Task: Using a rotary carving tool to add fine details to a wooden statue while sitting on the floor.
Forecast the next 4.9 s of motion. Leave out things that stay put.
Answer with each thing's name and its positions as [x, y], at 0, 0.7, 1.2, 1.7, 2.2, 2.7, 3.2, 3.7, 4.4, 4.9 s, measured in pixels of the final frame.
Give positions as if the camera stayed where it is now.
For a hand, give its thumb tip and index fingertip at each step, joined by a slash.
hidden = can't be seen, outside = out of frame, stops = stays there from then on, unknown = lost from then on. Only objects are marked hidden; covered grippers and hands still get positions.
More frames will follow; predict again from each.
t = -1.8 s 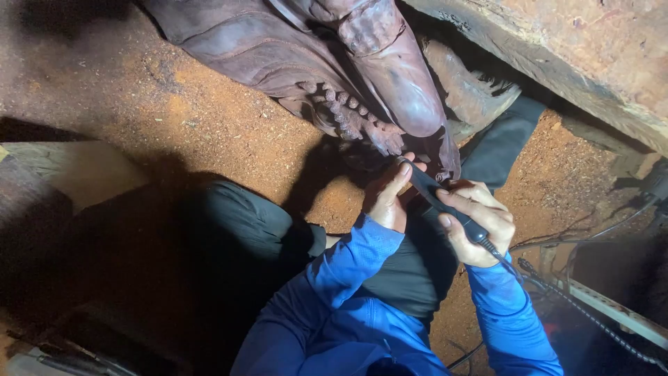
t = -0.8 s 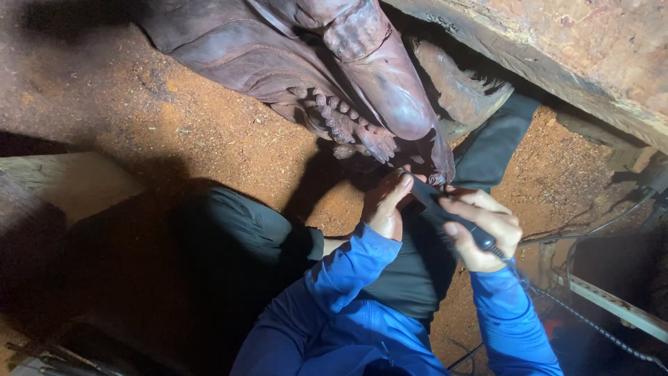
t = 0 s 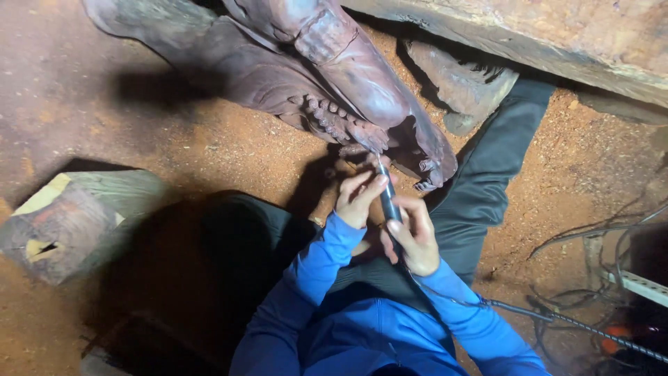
black rotary carving tool: [390, 205] [382, 187] [380, 181] [388, 182] [385, 166] [388, 234] [412, 190] [371, 157] [371, 158] [376, 155]
left hand: [393, 174]/[382, 170] [377, 150]/[377, 152] [376, 149]/[374, 153] [386, 145]/[383, 153] [389, 135]/[379, 141] [390, 212]/[394, 200] [381, 161]/[396, 152] [335, 127]/[360, 122] [344, 132]/[370, 126] [355, 139]/[368, 133]
right hand: [396, 226]/[392, 201] [383, 200]/[387, 165] [381, 198]/[388, 165] [388, 197]/[396, 164] [386, 182]/[392, 149] [389, 255]/[388, 219] [403, 204]/[407, 176] [373, 165]/[373, 150] [363, 166]/[364, 155] [359, 163]/[359, 150]

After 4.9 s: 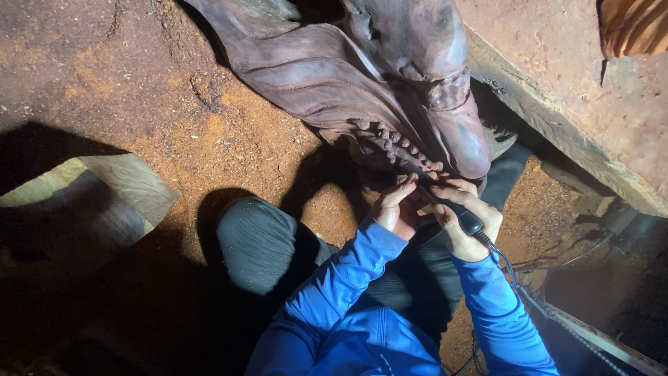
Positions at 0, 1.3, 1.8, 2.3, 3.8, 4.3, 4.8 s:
black rotary carving tool: [444, 198] [422, 259] [449, 279] [466, 273] [532, 267] [527, 261] [527, 257]
left hand: [415, 176]/[427, 173] [431, 256]/[434, 241] [462, 272]/[462, 265] [505, 259]/[478, 247] [529, 245]/[532, 238] [524, 238]/[528, 232] [524, 231]/[530, 229]
right hand: [436, 205]/[434, 193] [415, 277]/[417, 263] [436, 292]/[447, 263] [455, 288]/[468, 253] [524, 259]/[515, 249] [515, 252]/[510, 242] [515, 246]/[512, 235]

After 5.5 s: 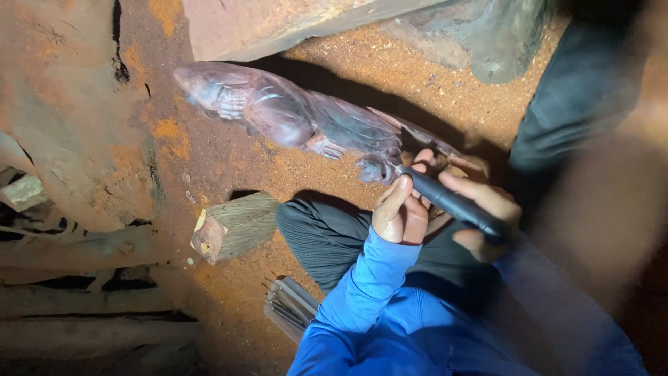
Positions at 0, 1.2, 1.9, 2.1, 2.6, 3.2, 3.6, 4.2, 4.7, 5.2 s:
black rotary carving tool: [455, 204] [497, 124] [479, 165] [463, 175] [425, 174] [389, 197] [337, 211] [324, 204] [320, 205] [319, 207]
dark carved wooden statue: [297, 117] [299, 104] [305, 147] [298, 141] [295, 82] [251, 127] [245, 142] stops
left hand: [408, 175]/[415, 161] [140, 56]/[188, 58] [193, 104]/[208, 107] [202, 94]/[210, 98] [178, 11]/[186, 10] [303, 191]/[292, 176] [324, 191]/[336, 177] [306, 195]/[313, 180] stops
right hand: [457, 243]/[443, 178] [465, 134]/[470, 128] [452, 173]/[456, 197] [438, 180]/[440, 201] [405, 169]/[409, 190] [387, 218]/[388, 175] [343, 228]/[328, 194] [335, 216]/[317, 188] [328, 218]/[310, 191] [323, 222]/[307, 194]

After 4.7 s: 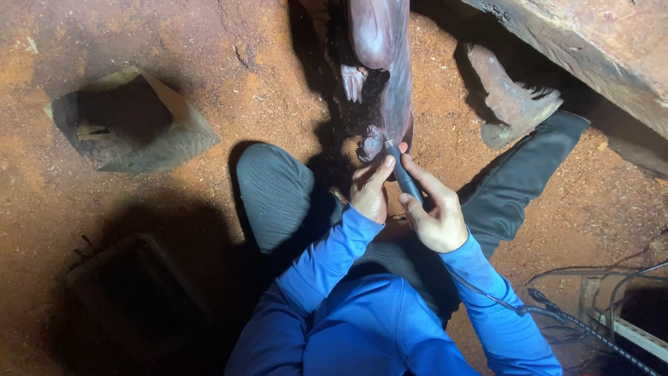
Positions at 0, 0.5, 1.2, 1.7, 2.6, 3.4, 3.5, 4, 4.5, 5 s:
left hand: [395, 158]/[398, 147] [396, 158]/[400, 147] [394, 156]/[402, 145] [395, 160]/[402, 148] [395, 154]/[402, 146] [397, 145]/[401, 139] [400, 146]/[402, 137] [400, 150]/[404, 141] [401, 156]/[405, 144] [404, 160]/[406, 140]

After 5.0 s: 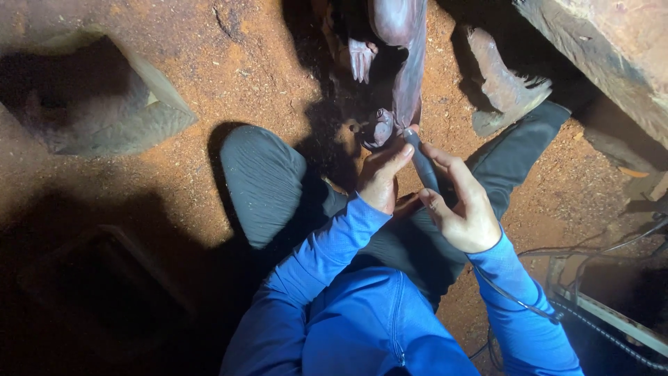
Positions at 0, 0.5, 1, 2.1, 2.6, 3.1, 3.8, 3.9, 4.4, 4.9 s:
black rotary carving tool: [424, 166] [421, 160] [420, 158] [421, 151] [419, 149] [430, 157] [425, 159] [424, 156] [435, 150] [428, 157]
left hand: [414, 147]/[413, 126] [413, 136]/[418, 122] [410, 134]/[415, 124] [411, 117]/[417, 121] [406, 115]/[414, 121] [416, 128]/[416, 113] [412, 135]/[417, 130] [413, 134]/[418, 129] [425, 119]/[432, 111] [409, 122]/[419, 120]
right hand: [421, 191]/[425, 147] [419, 183]/[415, 138] [418, 178]/[414, 136] [412, 167]/[409, 122] [409, 167]/[407, 121] [421, 177]/[422, 130] [412, 175]/[408, 129] [412, 172]/[410, 126] [424, 173]/[423, 124] [417, 177]/[418, 129]

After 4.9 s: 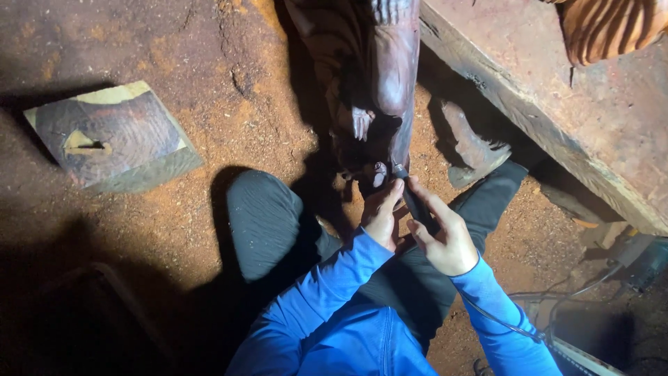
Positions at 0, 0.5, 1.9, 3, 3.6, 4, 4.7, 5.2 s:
black rotary carving tool: [419, 205] [418, 208] [411, 215] [407, 216] [412, 229] [405, 220] [411, 207] [448, 238]
left hand: [401, 175]/[409, 174] [403, 180]/[409, 175] [400, 189]/[402, 178] [394, 191]/[400, 180] [405, 208]/[407, 195] [397, 193]/[396, 181] [401, 184]/[416, 183] [427, 206]/[438, 204]
right hand: [410, 221]/[410, 181] [410, 226]/[410, 184] [404, 230]/[403, 193] [405, 231]/[406, 196] [411, 249]/[415, 212] [404, 240]/[407, 201] [408, 226]/[407, 187] [433, 264]/[436, 219]

